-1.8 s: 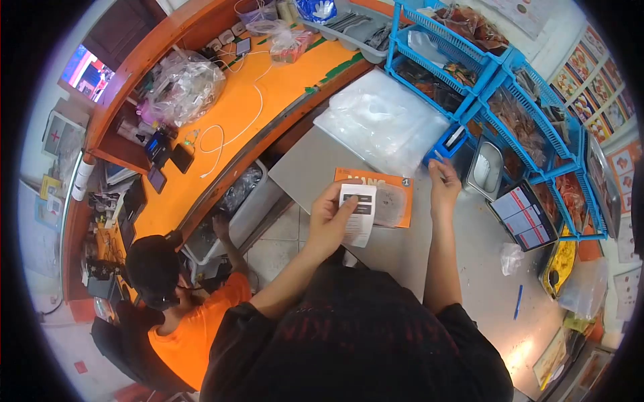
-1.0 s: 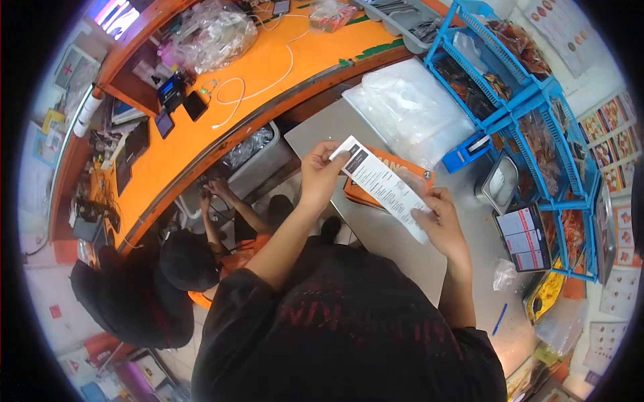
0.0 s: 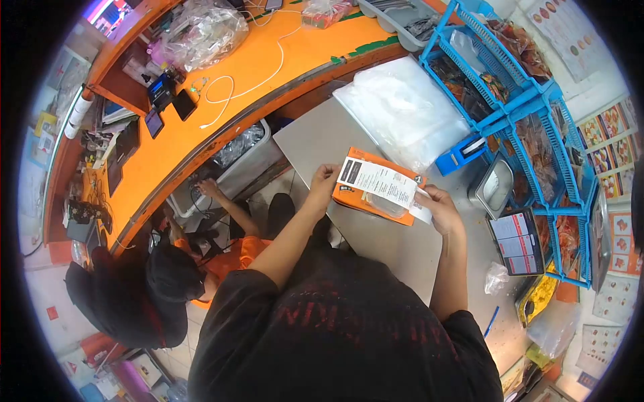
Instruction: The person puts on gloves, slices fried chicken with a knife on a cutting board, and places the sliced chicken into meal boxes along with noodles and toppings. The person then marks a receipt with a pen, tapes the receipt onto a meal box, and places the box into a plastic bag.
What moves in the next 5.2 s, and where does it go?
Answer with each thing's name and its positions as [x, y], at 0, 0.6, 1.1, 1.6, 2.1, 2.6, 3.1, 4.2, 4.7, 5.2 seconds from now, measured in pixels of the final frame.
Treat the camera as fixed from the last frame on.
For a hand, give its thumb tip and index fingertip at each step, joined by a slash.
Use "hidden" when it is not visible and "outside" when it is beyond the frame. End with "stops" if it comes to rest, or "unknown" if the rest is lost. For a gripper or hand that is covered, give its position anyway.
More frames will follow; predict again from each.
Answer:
white paper receipt: [384, 185] [393, 190] [385, 194] [386, 196] [385, 193] [376, 190] [375, 178] [445, 235] [468, 258] [468, 258]
orange meal box: [378, 188] [378, 188] [378, 188] [378, 188] [378, 188] [378, 188] [378, 188] [438, 234] [457, 258] [457, 258]
clear plastic bag: hidden hidden hidden hidden hidden hidden hidden hidden [416, 101] [407, 113]
left hand: [339, 166]/[342, 170] [391, 212]/[397, 167] [415, 203]/[416, 176] [416, 201]/[413, 177] [416, 200]/[413, 176] [410, 197]/[409, 173] [353, 128]/[345, 115] [420, 182]/[424, 189] [383, 119]/[388, 105] [385, 108]/[396, 92]
right hand: [414, 196]/[411, 195] [419, 199]/[413, 197] [421, 191]/[416, 190] [449, 156]/[444, 161] [421, 194]/[410, 202] [397, 198]/[397, 207] [480, 246]/[497, 236] [497, 243]/[510, 231] [402, 113]/[414, 106] [404, 109]/[406, 113]

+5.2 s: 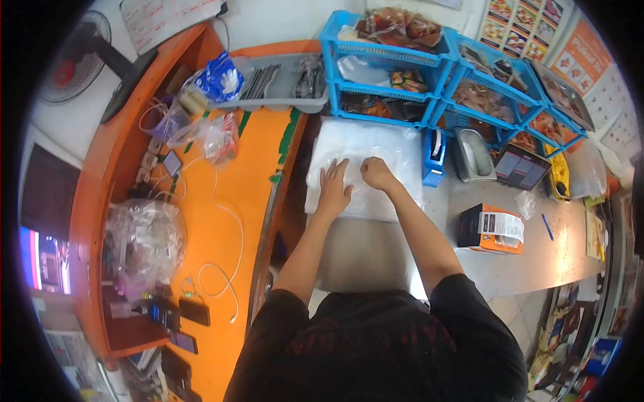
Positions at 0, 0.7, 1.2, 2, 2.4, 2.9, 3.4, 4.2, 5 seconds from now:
clear plastic bag: [366, 169] [439, 227] [411, 231] [435, 250] [423, 223] [406, 267] [396, 237] [393, 258] [399, 246]
thin clear plastic glove: hidden hidden hidden hidden hidden hidden hidden [368, 70] [352, 80]
left hand: [351, 185]/[347, 164] [419, 219]/[419, 217] [376, 216]/[363, 206] [447, 267]/[439, 264] [307, 229]/[300, 246] [316, 251]/[327, 242] [358, 233]/[359, 240] [393, 250]/[384, 229] [345, 94]/[335, 93]
right hand: [362, 169]/[365, 169] [485, 210]/[468, 209] [456, 240]/[448, 244] [453, 226]/[440, 251] [496, 214]/[496, 219] [475, 248]/[461, 285] [412, 236]/[418, 217] [404, 231]/[406, 228] [367, 86]/[369, 85]

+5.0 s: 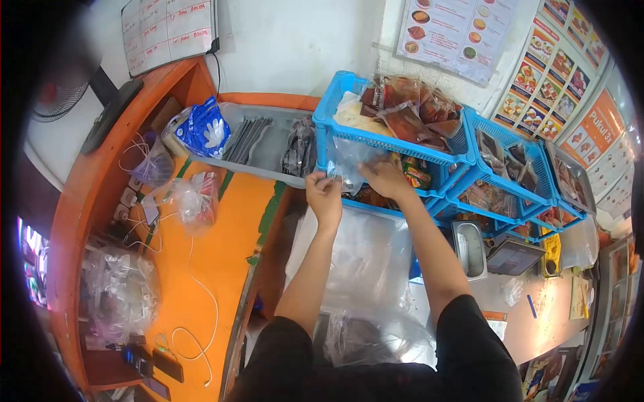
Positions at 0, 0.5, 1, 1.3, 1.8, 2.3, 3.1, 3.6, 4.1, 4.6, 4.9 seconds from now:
white paper receipt: [496, 329] [496, 329] [496, 329] [496, 329] [466, 351] [385, 341] [387, 343] [387, 343] [364, 372] [388, 360] [400, 353]
orange meal box: [494, 324] [494, 324] [494, 324] [494, 324] [459, 353] [384, 344] [387, 346] [387, 346] [368, 381] [383, 363] [390, 354]
clear plastic bag: [377, 340] [377, 340] [377, 340] [377, 340] [377, 340] [377, 340] [377, 341] [403, 382] [382, 401] [389, 385] [381, 368]
thin clear plastic glove: [347, 166] [342, 170] [378, 343] hidden hidden hidden hidden hidden hidden hidden hidden
left hand: [336, 179]/[326, 177] [334, 171]/[308, 162] [360, 354]/[369, 352] [457, 323]/[452, 314] [441, 343]/[430, 332] [358, 337]/[356, 329] [335, 345]/[334, 339] [345, 401]/[357, 393] outside outside/[410, 387] outside/[406, 400]
right hand: [363, 172]/[365, 168] [360, 184]/[360, 167] [491, 283]/[487, 269] [528, 326]/[515, 320] [499, 350]/[474, 339] [420, 333]/[410, 325] [426, 328]/[427, 324] [481, 360]/[485, 338] outside outside [361, 358]/[363, 352]

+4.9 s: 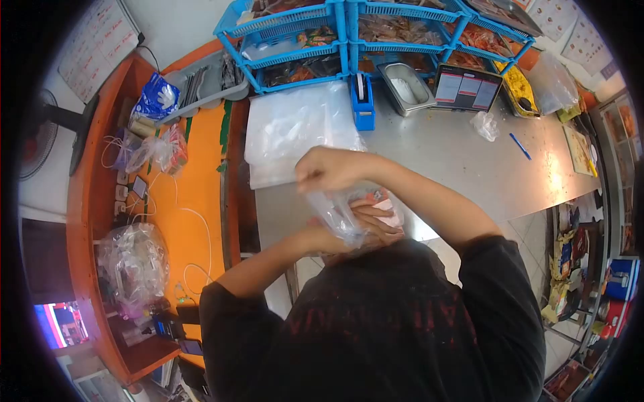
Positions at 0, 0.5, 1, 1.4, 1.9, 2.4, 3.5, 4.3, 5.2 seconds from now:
white paper receipt: [382, 209] [287, 191] [332, 158] [368, 211] [383, 202] [361, 190] [367, 189] [364, 191] [356, 198]
orange meal box: [372, 213] [324, 175] [330, 164] [358, 212] [371, 205] [366, 196] [366, 198] [367, 200] [361, 200]
clear plastic bag: [350, 213] [325, 153] [357, 159] [369, 211] [377, 209] [376, 213] [362, 195] [358, 198] [362, 201]
white zip tie: hidden hidden hidden hidden [409, 71] [384, 195] [381, 219] [378, 207] hidden
left hand: [373, 249]/[388, 243] [316, 93]/[315, 116] [343, 162]/[341, 144] [372, 204]/[365, 203] [374, 219]/[374, 208] [382, 219]/[381, 202] [374, 200]/[373, 201] [373, 203]/[371, 197] [365, 209]/[364, 204]
right hand: [310, 191]/[312, 187] [382, 189]/[400, 145] [395, 106]/[390, 109] [396, 92]/[397, 92] [407, 74]/[409, 74] [395, 196]/[393, 192] [391, 220]/[385, 209] [382, 211]/[381, 209] [379, 208]/[376, 198]

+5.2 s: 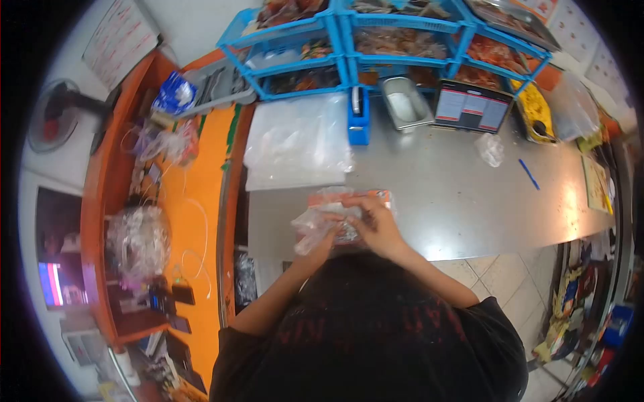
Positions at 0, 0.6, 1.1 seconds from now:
white paper receipt: [344, 210] [348, 217] [262, 189]
orange meal box: [349, 213] [349, 220] [273, 204]
clear plastic bag: [337, 216] [342, 223] [269, 200]
left hand: [338, 224]/[338, 219] [347, 230]/[349, 222] [245, 197]/[237, 191]
right hand: [347, 225]/[344, 216] [374, 219]/[375, 221] [349, 178]/[343, 178]

